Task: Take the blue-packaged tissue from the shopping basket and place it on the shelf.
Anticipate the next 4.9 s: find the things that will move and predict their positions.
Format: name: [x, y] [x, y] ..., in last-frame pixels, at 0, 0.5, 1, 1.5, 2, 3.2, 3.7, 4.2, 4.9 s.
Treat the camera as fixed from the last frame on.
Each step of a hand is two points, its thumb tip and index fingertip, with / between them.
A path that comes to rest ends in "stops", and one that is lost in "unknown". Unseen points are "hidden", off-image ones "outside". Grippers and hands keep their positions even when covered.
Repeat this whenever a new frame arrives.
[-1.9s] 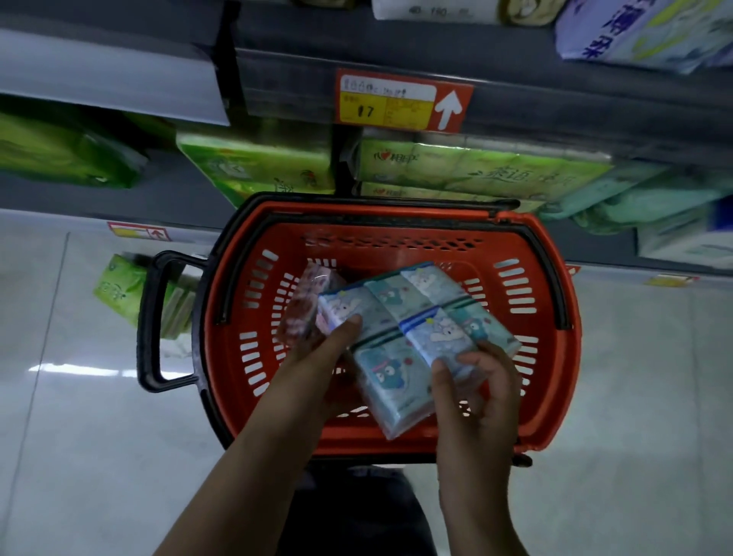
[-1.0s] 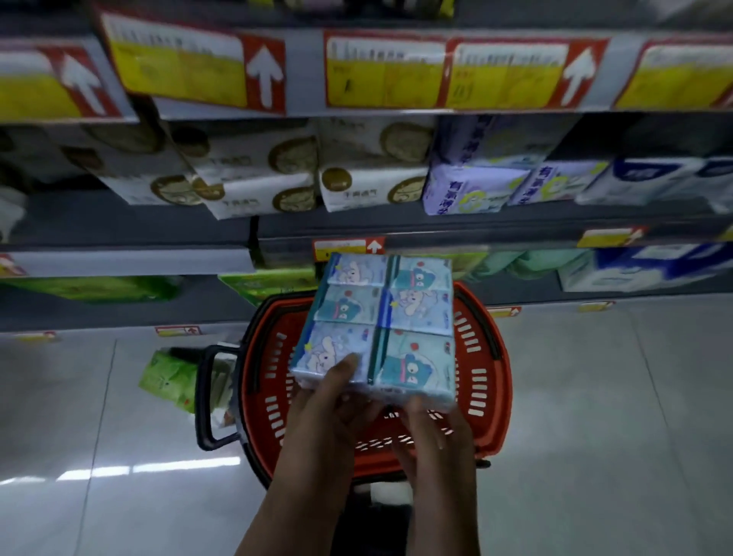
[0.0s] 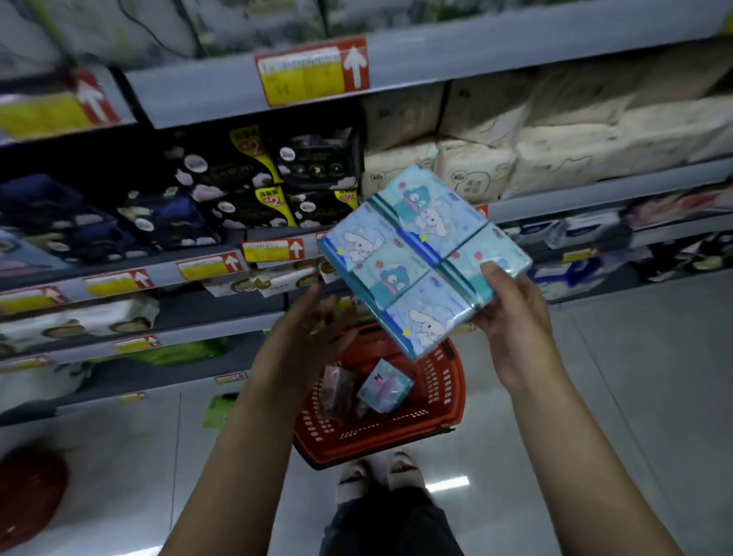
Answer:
blue Sanrio tissue pack: [424, 259] [467, 144] outside hidden hidden hidden hidden hidden hidden
left hand: [326, 285]/[343, 297] [275, 153]/[321, 170] outside/[296, 17] unknown
right hand: [482, 266]/[477, 252] [617, 67]/[561, 97] unknown

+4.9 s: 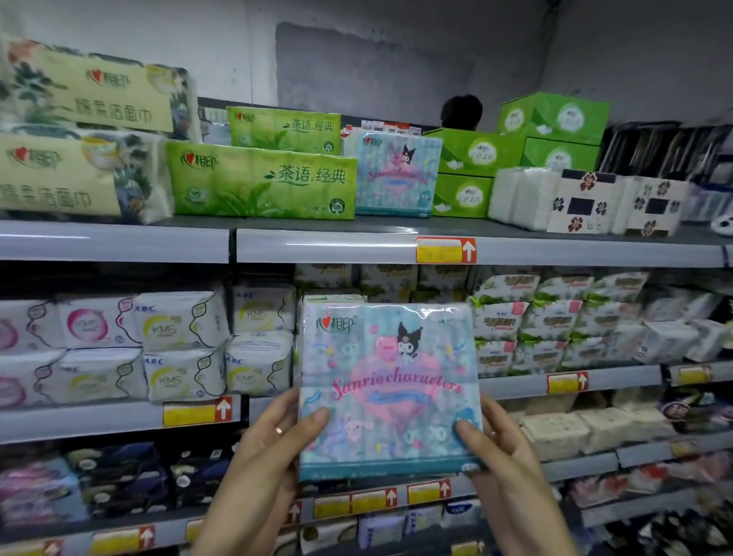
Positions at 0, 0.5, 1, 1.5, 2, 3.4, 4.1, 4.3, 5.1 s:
blue Sanrio tissue pack: [389, 390] [496, 317] [501, 264] [475, 150] [439, 154] [405, 176] stops
left hand: [337, 446]/[332, 385] [481, 344]/[433, 322] [484, 285]/[437, 267] [433, 174]/[427, 164] [407, 168]/[390, 179] [374, 177]/[356, 146] [360, 162]/[357, 159] [360, 166]/[357, 164] [380, 234]/[378, 224]
right hand: [458, 454]/[443, 391] [567, 351]/[532, 322] [565, 294]/[529, 273] [507, 183]/[509, 164] [461, 181]/[466, 159] [422, 196]/[433, 174] [454, 159]/[460, 154] [468, 155]/[472, 149] [490, 235]/[486, 226]

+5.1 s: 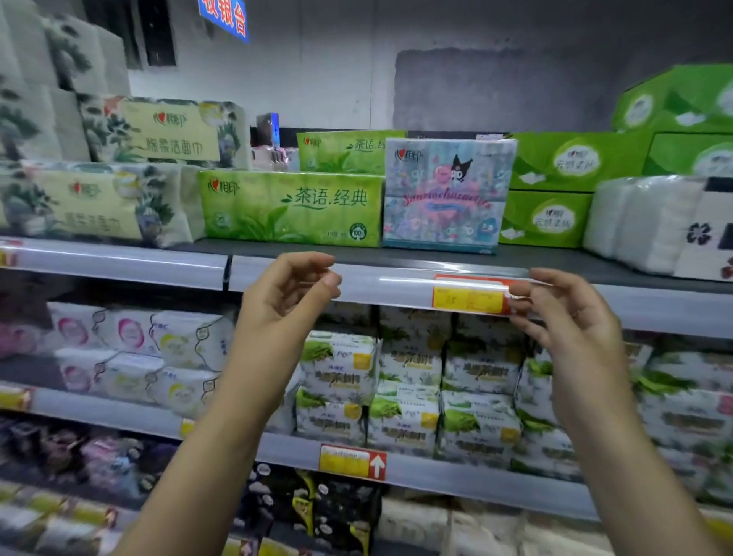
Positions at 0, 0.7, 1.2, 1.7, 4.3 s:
left hand: [334, 276]/[338, 262] [138, 342]/[137, 331] [172, 407]/[175, 396] [232, 503]/[240, 496] outside
right hand: [535, 282]/[528, 268] [358, 340]/[340, 334] [351, 425]/[332, 420] [361, 533]/[342, 527] outside

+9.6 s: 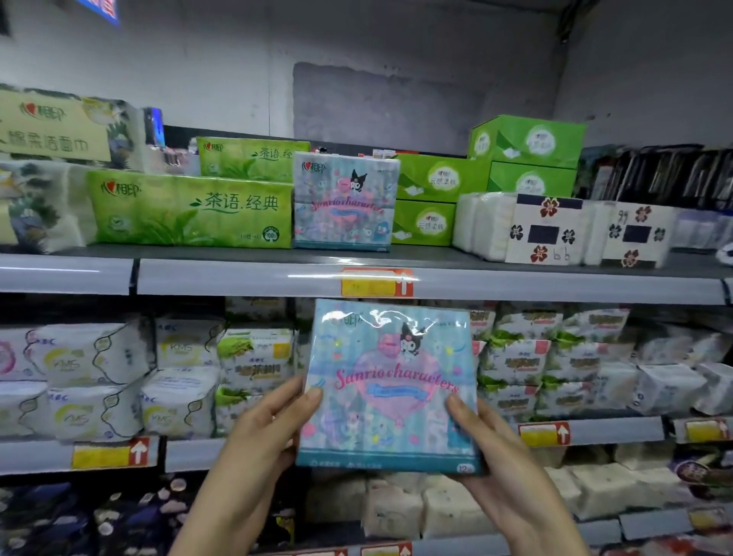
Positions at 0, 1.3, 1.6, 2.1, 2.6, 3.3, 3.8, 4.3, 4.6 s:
blue Sanrio tissue pack: [392, 385] [372, 314] [358, 294] [366, 253] [371, 194] [363, 169] [359, 181] [354, 195] [353, 203]
left hand: [340, 403]/[334, 375] [311, 371]/[311, 331] [293, 348]/[301, 330] [302, 292]/[308, 274] [308, 226]/[317, 221] [311, 204]/[311, 195] [318, 209]/[318, 222] [319, 226]/[313, 236] [315, 238]/[310, 244]
right hand: [442, 408]/[428, 389] [431, 358]/[400, 339] [409, 332]/[391, 319] [411, 318]/[391, 305] [403, 249]/[403, 233] [391, 209]/[393, 202] [389, 215]/[386, 211] [385, 223]/[386, 218] [381, 229]/[378, 222]

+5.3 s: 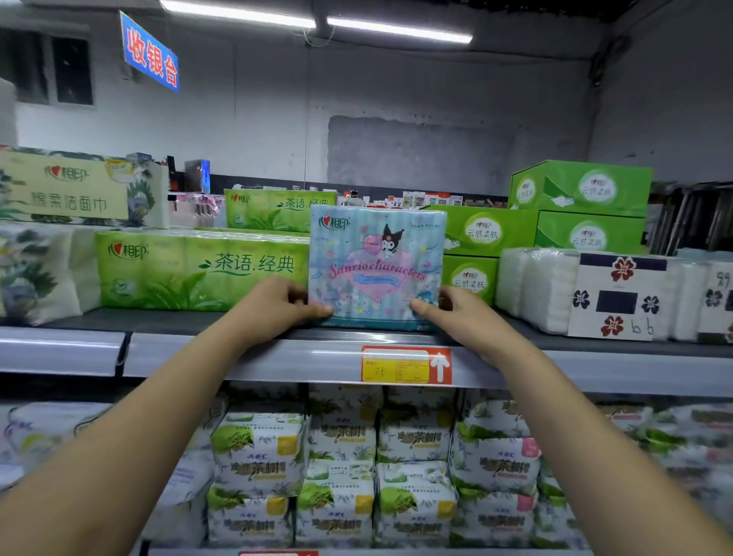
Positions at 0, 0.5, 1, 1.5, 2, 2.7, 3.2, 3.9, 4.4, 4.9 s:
left hand: [333, 310]/[318, 313] [303, 262]/[295, 251] [313, 273]/[302, 261] [315, 270]/[296, 271] [302, 302]/[269, 267] [303, 345]/[278, 316] [300, 467]/[293, 467] outside outside outside
right hand: [407, 298]/[411, 294] [404, 294]/[420, 284] [417, 283]/[435, 272] [425, 283]/[442, 266] [418, 287]/[447, 259] [485, 356]/[501, 318] [498, 447]/[491, 401] [420, 537]/[412, 517] outside outside

